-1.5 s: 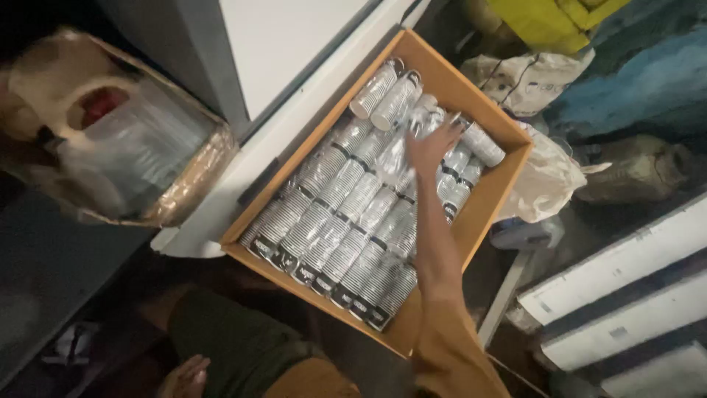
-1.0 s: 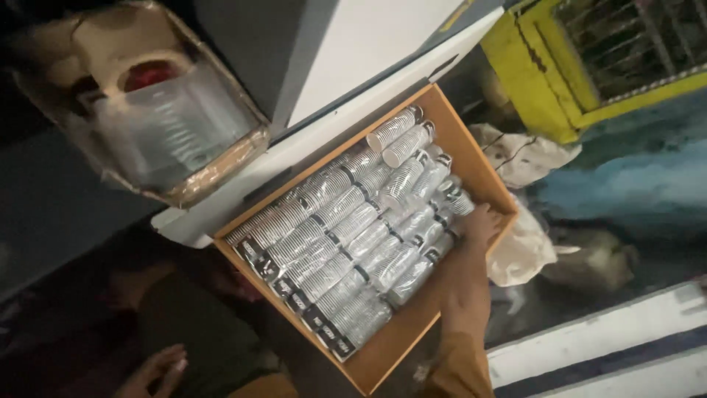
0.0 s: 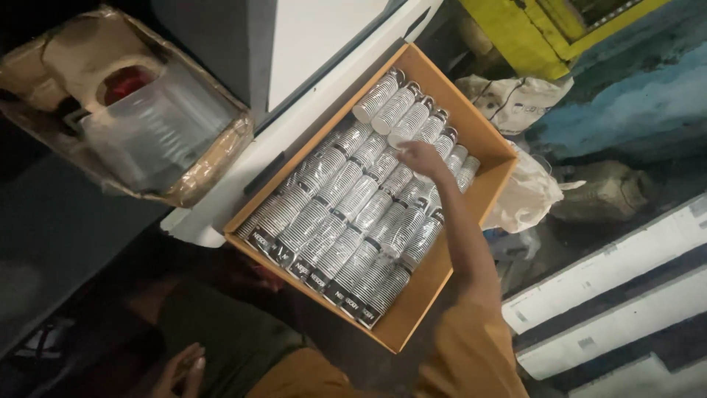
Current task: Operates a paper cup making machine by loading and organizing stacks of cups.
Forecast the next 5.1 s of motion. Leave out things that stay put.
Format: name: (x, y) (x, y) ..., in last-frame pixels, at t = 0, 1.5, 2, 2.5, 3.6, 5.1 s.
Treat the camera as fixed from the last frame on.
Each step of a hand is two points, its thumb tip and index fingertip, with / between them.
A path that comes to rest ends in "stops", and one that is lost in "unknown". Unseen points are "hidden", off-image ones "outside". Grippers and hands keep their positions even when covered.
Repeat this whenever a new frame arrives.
long stack of paper cups: hidden outside hidden hidden (20, 310) outside
plastic-wrapped cup stack: (426, 133) (377, 200) hidden hidden hidden hidden
right hand: (395, 155)/(398, 146) (258, 295)/(234, 276) unknown

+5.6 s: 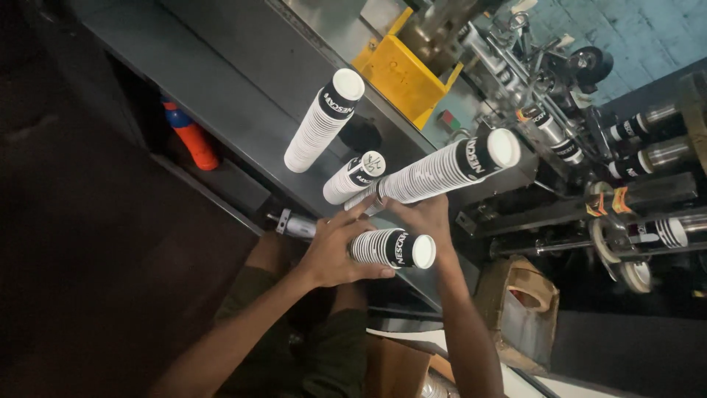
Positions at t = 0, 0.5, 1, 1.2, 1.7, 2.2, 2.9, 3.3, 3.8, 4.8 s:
long stack of paper cups: (436, 175) (488, 197) (424, 199) (428, 203) (402, 211) stops
tall stack of paper cups: (324, 121) (324, 121) (324, 121) (324, 121) (324, 121) (324, 121) (324, 121) (326, 154) (442, 298) (451, 292)
short stack of paper cups: (392, 249) (389, 261) (410, 259) (415, 256) (428, 258) (389, 264) (434, 257) (448, 257) stops
left hand: (386, 277)/(376, 236) (380, 290)/(372, 250) (402, 287)/(390, 250) (406, 286)/(392, 249) (399, 281)/(392, 236) (388, 285)/(372, 252) (328, 184)/(295, 139) (327, 224)/(320, 188) (407, 316)/(397, 281) (448, 322)/(436, 282)
right hand: (385, 202)/(392, 186) (421, 215)/(431, 198) (400, 218)/(426, 190) (409, 215)/(429, 198) (402, 278)/(412, 253) (409, 247)/(424, 228) (407, 266)/(425, 250) (427, 303)/(444, 285) (429, 306)/(444, 285) (503, 267)/(516, 253)

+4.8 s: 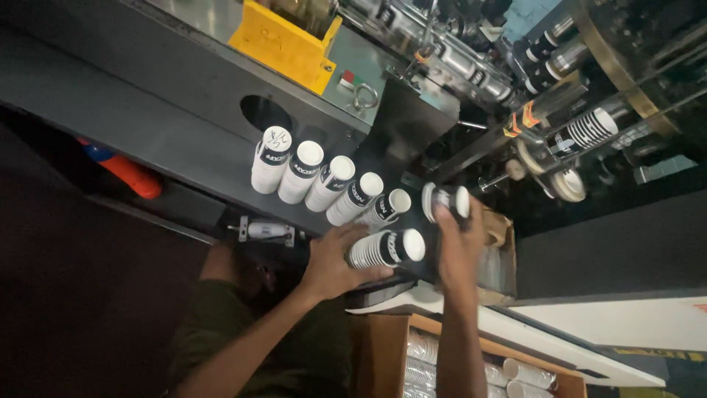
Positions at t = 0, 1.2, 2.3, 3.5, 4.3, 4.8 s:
tall stack of paper cups: (384, 248) (401, 271) (206, 129) stops
short stack of paper cups: hidden (424, 225) (416, 231) (416, 231) (416, 231) (390, 236)
clear plastic sleeve: hidden hidden (510, 273) (346, 301) (415, 283) (426, 244)
left hand: (390, 277)/(376, 243) (397, 292)/(407, 255) (272, 222)/(255, 202) (329, 281)/(329, 297) (397, 246)/(402, 244) (363, 252)/(359, 242)
right hand: (431, 211)/(443, 195) (430, 229)/(445, 210) (522, 266)/(523, 264) (372, 310)/(374, 301) (440, 253)/(428, 245) (394, 254)/(399, 236)

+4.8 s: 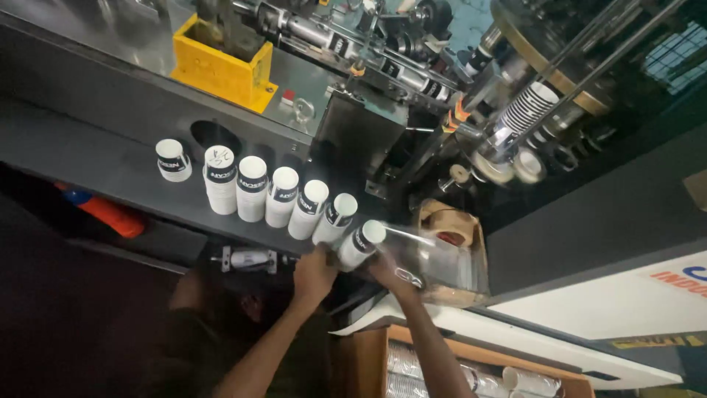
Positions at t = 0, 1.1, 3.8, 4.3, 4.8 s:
clear plastic sleeve: hidden hidden hidden (339, 303) (350, 228)
left hand: (333, 261)/(328, 252) (361, 309)/(364, 301) (307, 283)/(295, 296) (314, 268)/(321, 278) (327, 224)/(313, 223)
right hand: (371, 264)/(374, 245) (418, 348)/(411, 339) unknown

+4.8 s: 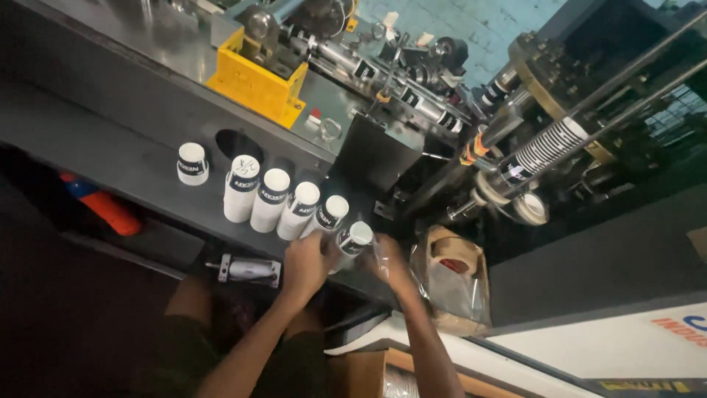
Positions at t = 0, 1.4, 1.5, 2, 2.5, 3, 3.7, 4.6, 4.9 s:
short stack of paper cups: (326, 219) (326, 219) (326, 219) (326, 219) (326, 219) (326, 219) (335, 233) hidden hidden
clear plastic sleeve: hidden (442, 274) (436, 268) (343, 278) (320, 325) (345, 293) (341, 224) hidden hidden
left hand: (342, 244)/(328, 242) (423, 256)/(415, 249) (424, 257)/(415, 258) (300, 282)/(298, 283) (335, 281)/(315, 295) (322, 251)/(331, 258) (305, 249)/(302, 243) (375, 382)/(364, 370) (373, 319)/(372, 311)
right hand: (364, 251)/(374, 235) (455, 317)/(460, 321) (452, 279)/(448, 272) (394, 293)/(399, 288) (324, 324)/(317, 308) (378, 252)/(367, 255) (339, 254)/(339, 236) (368, 379)/(388, 343) (446, 331)/(446, 306)

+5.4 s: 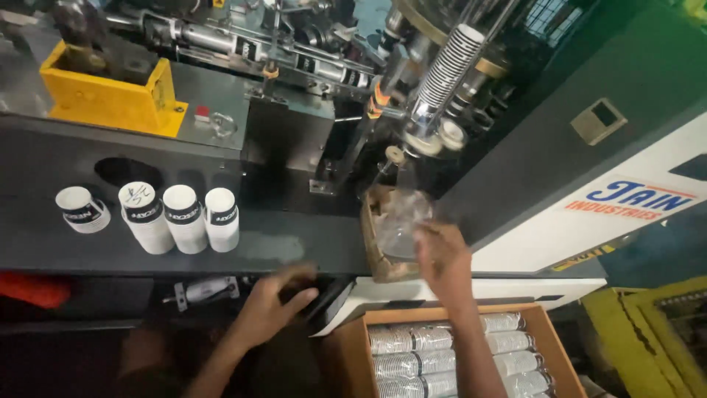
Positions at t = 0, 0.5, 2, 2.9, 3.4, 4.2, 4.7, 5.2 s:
long stack of paper cups: (222, 219) (222, 219) (222, 219) (243, 207) (274, 232) hidden hidden hidden
clear plastic sleeve: (404, 219) (334, 274) (279, 371) (251, 211) (270, 235) hidden hidden hidden
left hand: (312, 292)/(309, 270) (294, 286)/(294, 286) (278, 345)/(271, 340) (217, 225)/(210, 229) (235, 264)/(237, 260) (347, 357)/(344, 348) (331, 352)/(330, 341) (338, 359)/(337, 348)
right hand: (420, 240)/(415, 229) (326, 292)/(333, 267) (297, 354)/(292, 353) (270, 201)/(262, 197) unknown

